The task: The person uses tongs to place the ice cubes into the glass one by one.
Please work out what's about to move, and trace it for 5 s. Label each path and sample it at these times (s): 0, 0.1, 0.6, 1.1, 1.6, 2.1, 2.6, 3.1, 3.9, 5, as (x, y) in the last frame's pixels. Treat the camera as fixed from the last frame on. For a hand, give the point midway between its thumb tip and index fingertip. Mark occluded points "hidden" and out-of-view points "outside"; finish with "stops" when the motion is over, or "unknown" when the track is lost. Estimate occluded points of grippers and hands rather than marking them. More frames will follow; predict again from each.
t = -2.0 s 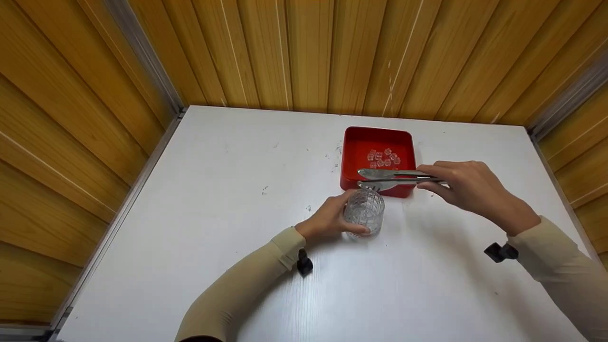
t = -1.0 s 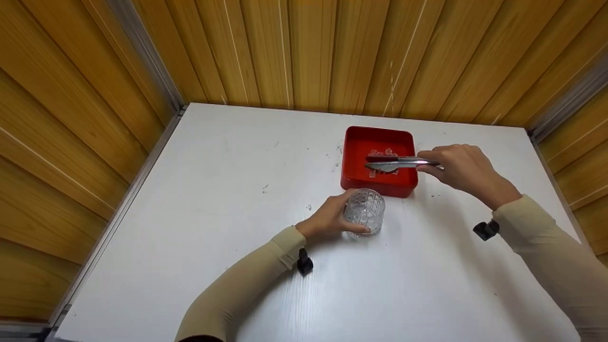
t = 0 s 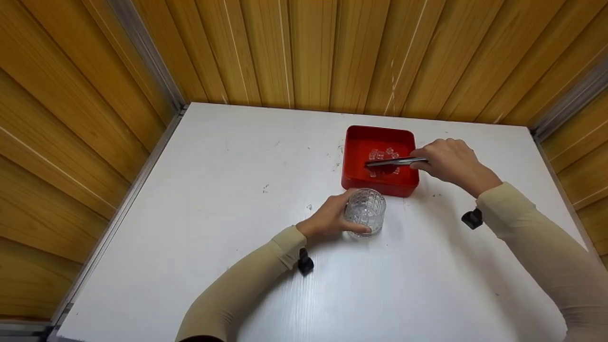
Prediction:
metal tongs: (400, 161) (400, 161) (400, 161) (401, 161) (401, 161) (406, 159) (410, 156) (414, 165) (402, 189) (401, 191)
clear ice cube: hidden hidden hidden hidden (374, 166) (374, 163) (375, 158) (377, 165) (363, 194) hidden
right hand: (417, 170) (417, 169) (417, 169) (418, 169) (419, 169) (425, 166) (432, 164) (436, 172) (423, 193) (422, 196)

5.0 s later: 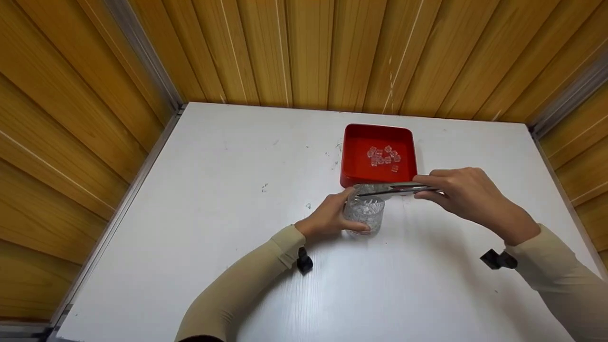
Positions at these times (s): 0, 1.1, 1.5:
metal tongs: (399, 189) (408, 162) (408, 158)
right hand: (420, 194) (429, 171) (428, 166)

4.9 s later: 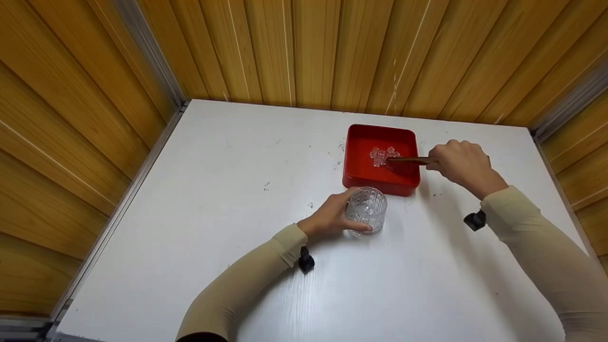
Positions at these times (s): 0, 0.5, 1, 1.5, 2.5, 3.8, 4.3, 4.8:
metal tongs: (413, 161) (412, 158) (413, 158) (414, 158) (411, 167) (403, 188) stops
clear ice cube: (390, 164) (388, 161) (385, 159) (383, 157) (375, 164) (364, 186) (363, 186) hidden
right hand: (434, 173) (435, 171) (434, 169) (434, 169) (434, 179) (423, 197) stops

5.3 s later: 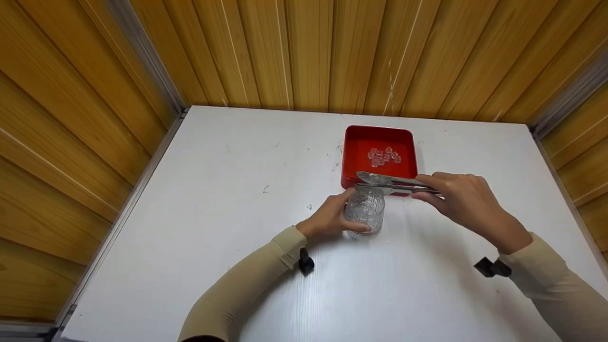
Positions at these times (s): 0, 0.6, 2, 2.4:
metal tongs: (399, 184) (401, 177) (404, 144) (404, 140)
right hand: (419, 194) (422, 187) (422, 152) (423, 148)

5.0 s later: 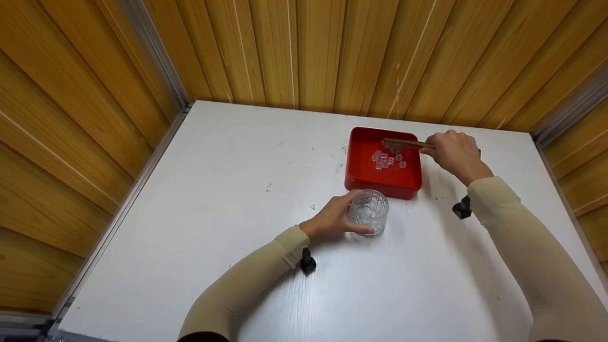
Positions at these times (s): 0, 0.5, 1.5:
metal tongs: (409, 143) (412, 143) (412, 157)
right hand: (429, 154) (433, 155) (434, 170)

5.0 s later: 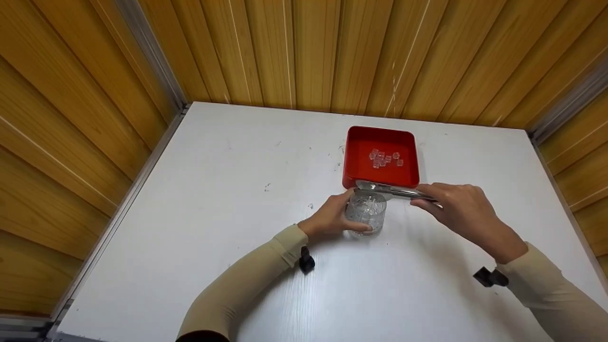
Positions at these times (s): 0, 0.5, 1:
metal tongs: (397, 191) (400, 172) (402, 161)
right hand: (419, 204) (422, 185) (425, 173)

